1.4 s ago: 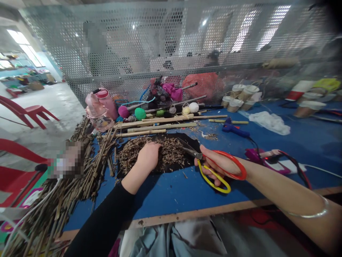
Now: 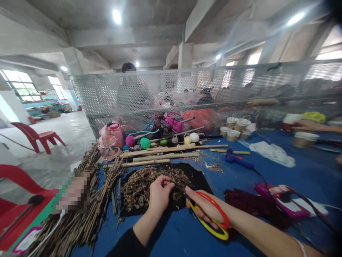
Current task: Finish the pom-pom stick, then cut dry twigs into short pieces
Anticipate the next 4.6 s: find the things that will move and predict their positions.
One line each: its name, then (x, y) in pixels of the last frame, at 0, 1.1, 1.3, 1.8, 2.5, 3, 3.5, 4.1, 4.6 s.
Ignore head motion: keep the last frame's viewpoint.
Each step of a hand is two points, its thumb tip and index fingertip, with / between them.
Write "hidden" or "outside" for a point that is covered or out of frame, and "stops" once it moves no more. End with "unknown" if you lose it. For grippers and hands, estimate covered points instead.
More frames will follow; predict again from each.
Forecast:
scissors with red and yellow handles: (197, 204) (186, 201) (187, 202) (202, 201) (215, 207) (201, 205) (205, 205) (200, 197) (210, 184)
left hand: (172, 184)/(172, 181) (175, 182)/(174, 183) (176, 182)/(174, 184) (175, 179)/(179, 173) (173, 185)/(177, 181) (173, 182)/(173, 175) (172, 180)/(173, 175) (170, 181)/(172, 180) (178, 191)/(183, 190)
right hand: (185, 186)/(188, 207) (176, 208)/(180, 189) (178, 206)/(180, 189) (191, 201)/(193, 193) (207, 190)/(202, 206) (192, 182)/(192, 209) (194, 182)/(194, 211) (186, 188)/(195, 204) (198, 183)/(206, 189)

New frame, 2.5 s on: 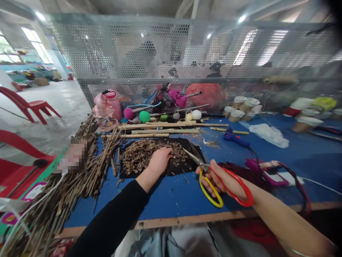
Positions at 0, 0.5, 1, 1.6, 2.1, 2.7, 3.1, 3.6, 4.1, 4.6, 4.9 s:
scissors with red and yellow handles: (212, 174) (198, 172) (201, 172) (197, 166) (209, 155) (199, 149) stops
left hand: (171, 156)/(175, 153) (172, 153)/(172, 146) (171, 151)/(173, 146) (169, 152)/(171, 151) (176, 161)/(181, 160) (183, 159)/(184, 163) (180, 151)/(180, 155) (169, 176)/(161, 175) unknown
right hand: (207, 160)/(198, 173) (192, 153)/(188, 175) (194, 152)/(190, 176) (185, 157)/(191, 172) (198, 154)/(204, 160) (192, 149)/(188, 145) stops

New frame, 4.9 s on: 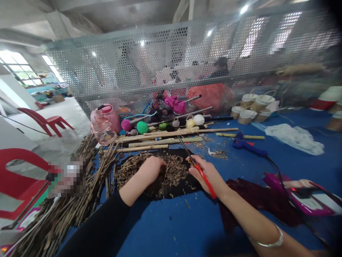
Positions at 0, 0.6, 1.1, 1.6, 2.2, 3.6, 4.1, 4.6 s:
scissors with red and yellow handles: (197, 167) (201, 164) (202, 164) (201, 162) (200, 168) (188, 184) (193, 177) (195, 174)
left hand: (160, 168)/(167, 166) (182, 161)/(178, 151) (182, 168)/(182, 165) (183, 163)/(181, 161) (173, 158)/(173, 158) (171, 169)/(168, 175) (165, 171)/(160, 163) (166, 172)/(169, 162)
right hand: (189, 167)/(186, 159) (192, 162)/(189, 157) (193, 162)/(190, 157) (193, 161)/(190, 156) (188, 170)/(188, 157) (179, 193)/(177, 176) (183, 182)/(183, 171) (186, 180)/(188, 167)

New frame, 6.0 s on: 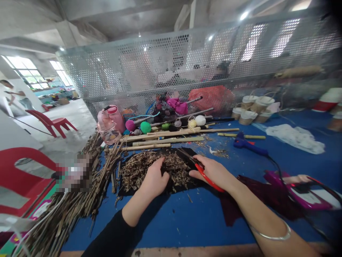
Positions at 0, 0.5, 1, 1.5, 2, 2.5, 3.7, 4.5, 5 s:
scissors with red and yellow handles: (198, 168) (201, 165) (203, 164) (201, 165) (192, 176) (187, 181) (189, 181) (202, 167) (203, 168)
left hand: (167, 173)/(166, 156) (190, 173)/(189, 159) (182, 155)/(183, 156) (173, 181)/(176, 180) (169, 166)/(170, 167) (174, 169)/(173, 169) (172, 169)/(171, 172) (181, 172)/(175, 151) (174, 164)/(176, 162)
right hand: (189, 172)/(191, 162) (191, 166)/(193, 159) (193, 163)/(195, 157) (190, 165)/(193, 159) (183, 184)/(183, 163) (180, 194)/(179, 171) (181, 189)/(181, 174) (193, 172)/(194, 163) (191, 169)/(193, 163)

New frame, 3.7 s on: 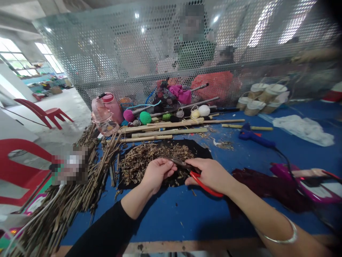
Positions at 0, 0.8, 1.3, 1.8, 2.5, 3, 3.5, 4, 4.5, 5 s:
scissors with red and yellow handles: (193, 174) (208, 160) (210, 161) (212, 178) (212, 184) (213, 181) (209, 187) (225, 190) (239, 187) (214, 179)
left hand: (175, 162)/(174, 165) (185, 165)/(178, 143) (176, 156)/(179, 154) (179, 163)/(180, 162) (176, 164)/(180, 162) (174, 157)/(175, 160) (178, 164)/(174, 160) (178, 166)/(174, 159) (188, 158)/(182, 151) (178, 165)/(183, 157)
right hand: (185, 182)/(184, 167) (198, 165)/(198, 155) (197, 163)/(198, 156) (198, 180)/(211, 186) (196, 170)/(202, 185) (202, 163)/(200, 181) (197, 168)/(197, 189) (212, 169)/(210, 190) (229, 162)/(222, 185) (201, 159)/(201, 180)

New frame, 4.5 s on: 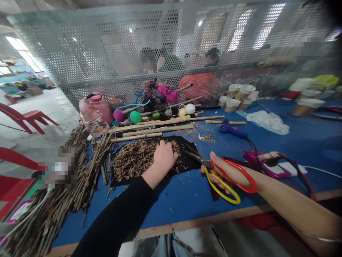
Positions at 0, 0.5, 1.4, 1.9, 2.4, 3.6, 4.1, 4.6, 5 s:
scissors with red and yellow handles: (216, 171) (196, 167) (210, 168) (214, 171) (208, 170) (191, 168) (188, 170) (187, 174) (194, 171)
left hand: (176, 152)/(170, 146) (167, 158)/(171, 151) (185, 179)/(184, 181) (160, 159)/(164, 153) (163, 157)/(164, 154) (162, 154)/(163, 155) (162, 154)/(163, 152) (166, 159)/(154, 148) (163, 153)/(159, 145)
right hand: (207, 151)/(204, 172) (185, 150)/(187, 169) (200, 155)/(200, 167) (206, 156)/(202, 172) (198, 160)/(197, 171) (180, 166)/(189, 168) (178, 175)/(183, 166) (176, 174)/(184, 174) (183, 174)/(190, 172)

